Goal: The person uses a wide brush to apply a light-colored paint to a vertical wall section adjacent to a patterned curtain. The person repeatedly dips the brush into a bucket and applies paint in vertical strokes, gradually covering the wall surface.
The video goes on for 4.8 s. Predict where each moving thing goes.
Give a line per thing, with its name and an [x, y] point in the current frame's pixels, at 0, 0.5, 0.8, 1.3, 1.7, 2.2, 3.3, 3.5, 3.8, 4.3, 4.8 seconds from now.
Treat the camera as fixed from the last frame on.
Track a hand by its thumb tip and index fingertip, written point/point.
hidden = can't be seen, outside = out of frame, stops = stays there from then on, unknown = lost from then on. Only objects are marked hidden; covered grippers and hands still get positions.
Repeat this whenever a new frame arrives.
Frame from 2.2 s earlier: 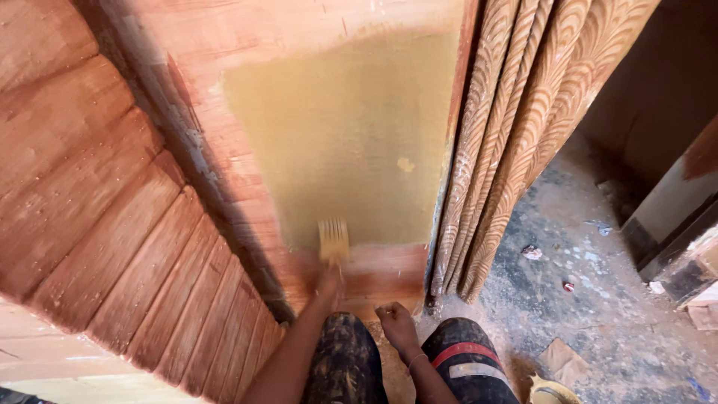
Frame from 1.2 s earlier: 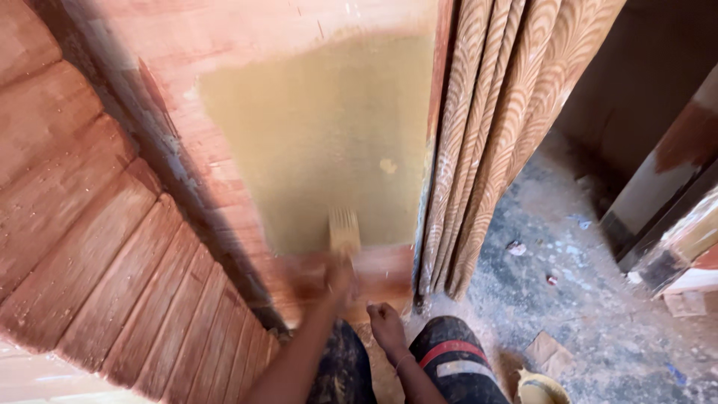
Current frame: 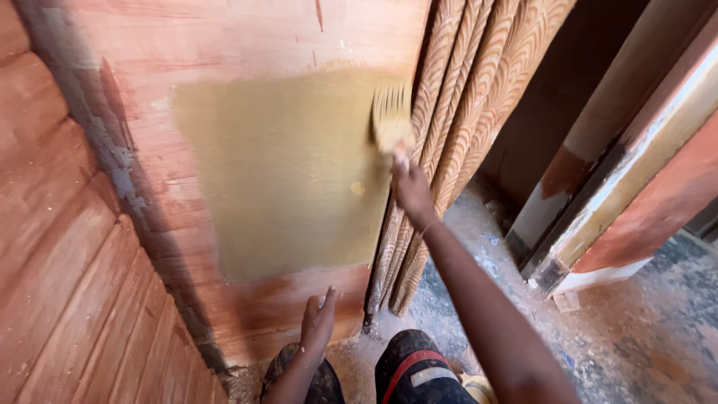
wide paintbrush: [394, 131] [375, 255] [405, 86] [359, 242] [358, 228] [368, 140] [362, 158] [354, 262] [352, 262] [357, 98] [331, 288]
left hand: [332, 289]/[329, 306] [317, 283]/[311, 304] [317, 287]/[310, 310] [315, 285]/[310, 302] [321, 288]/[314, 307] [321, 284]/[314, 301] [320, 284]/[314, 296] [320, 283]/[311, 293] [321, 288]/[312, 299] [321, 282]/[310, 290] [317, 280]/[305, 288]
right hand: [399, 163]/[392, 177] [380, 269]/[378, 267] [413, 123]/[409, 151] [359, 260]/[364, 272] [358, 233]/[363, 259] [372, 173]/[371, 190] [366, 186]/[370, 203] [354, 273]/[359, 285] [355, 273]/[359, 293] [360, 139]/[355, 155] [326, 287]/[331, 310]

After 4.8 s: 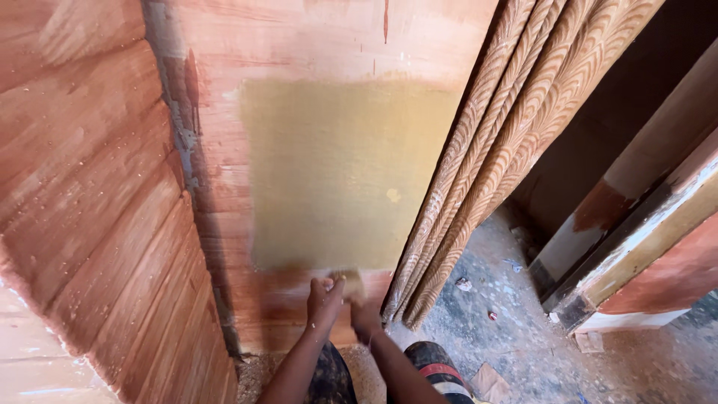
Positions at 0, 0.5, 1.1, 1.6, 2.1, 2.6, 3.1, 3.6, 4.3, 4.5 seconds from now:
wide paintbrush: [353, 290] [400, 84] [346, 296] [395, 86] [348, 297] [384, 124] [348, 256] [371, 169] [349, 296] [352, 249]
left hand: [343, 279]/[330, 285] [341, 277]/[328, 283] [333, 272]/[320, 278] [338, 270]/[324, 275] [335, 270]/[321, 275] [336, 269]/[323, 274] [332, 270]/[319, 276] stops
right hand: [349, 288]/[351, 312] [399, 120]/[390, 140] [343, 293]/[345, 323] [395, 128]/[388, 145] [343, 298]/[335, 308] [384, 155]/[380, 170] [348, 272]/[347, 294] [373, 190]/[370, 203] [348, 298]/[349, 320] [353, 258]/[353, 281]

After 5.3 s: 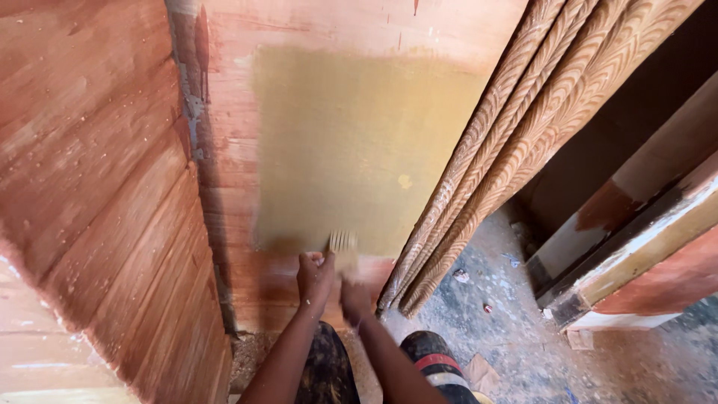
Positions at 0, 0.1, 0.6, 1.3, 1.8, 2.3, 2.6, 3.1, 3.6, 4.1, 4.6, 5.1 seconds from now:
wide paintbrush: [346, 257] [346, 282] [416, 107] [353, 264] [408, 105] [348, 265] [386, 170] [352, 239] [388, 138] [348, 272] [403, 86] [347, 285]
right hand: [346, 269]/[341, 292] [344, 284]/[339, 304] [414, 143]/[406, 159] [353, 272]/[353, 297] [406, 138]/[395, 158] [346, 267]/[347, 287] [385, 193]/[382, 205] [347, 254]/[346, 272] [383, 174]/[381, 184] [343, 276]/[342, 286] [390, 131]/[391, 146] [344, 282]/[339, 296]

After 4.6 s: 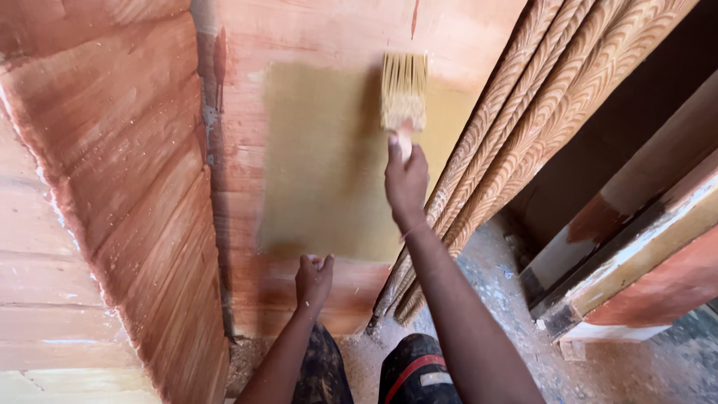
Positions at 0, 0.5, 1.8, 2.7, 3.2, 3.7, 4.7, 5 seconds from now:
wide paintbrush: [404, 108] [345, 295] [354, 251] [361, 313] [450, 131] [379, 300] [343, 257] [354, 222]
right hand: [391, 148]/[392, 161] [342, 292]/[336, 306] [354, 260]/[352, 276] [356, 312]/[359, 328] [444, 166]/[437, 176] [374, 297]/[373, 318] [342, 272]/[341, 288] [353, 235]/[351, 246]

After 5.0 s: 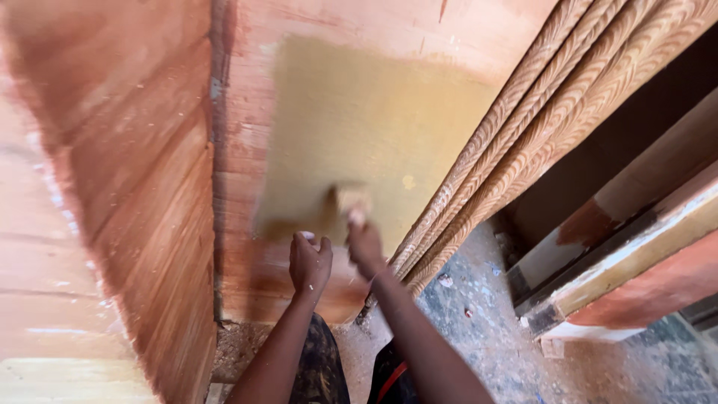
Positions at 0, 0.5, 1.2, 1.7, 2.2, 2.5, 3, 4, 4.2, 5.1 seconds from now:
wide paintbrush: [353, 204] [348, 189] [342, 228] [307, 174] [285, 92] [284, 97] [276, 141] [293, 60] [293, 150] [389, 138]
left hand: [327, 238]/[311, 238] [321, 235]/[308, 237] [350, 255]/[340, 267] [273, 225]/[274, 226] [211, 219]/[222, 221] [217, 214]/[224, 218] [216, 213]/[228, 221] [213, 212]/[224, 219] [216, 213]/[227, 220] [290, 227]/[285, 237]
right hand: [352, 217]/[349, 229] [345, 210]/[340, 222] [347, 262]/[339, 261] [309, 217]/[312, 209] [281, 139]/[292, 134] [274, 146]/[284, 139] [267, 173]/[272, 178] [285, 121]/[286, 119] [282, 183]/[281, 171] [383, 180]/[382, 183]

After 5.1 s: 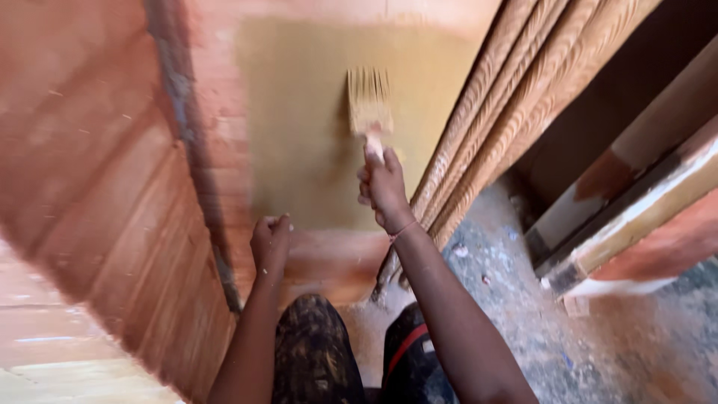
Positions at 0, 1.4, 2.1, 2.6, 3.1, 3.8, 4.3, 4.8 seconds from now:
wide paintbrush: [370, 114] [344, 230] [365, 233] [379, 235] [323, 238] [391, 231] [445, 225] [452, 216]
left hand: [285, 217]/[283, 228] [321, 224]/[314, 229] [287, 214]/[280, 220] [267, 213]/[258, 221] [263, 210]/[257, 220] [245, 202]/[242, 206] [261, 201]/[255, 207] [229, 198]/[226, 201]
right hand: [369, 159]/[369, 163] [358, 263]/[359, 257] [280, 268]/[281, 252] [368, 261]/[378, 251] [330, 272]/[338, 247] [261, 252]/[271, 229] [428, 246]/[429, 239] [254, 247]/[251, 238]

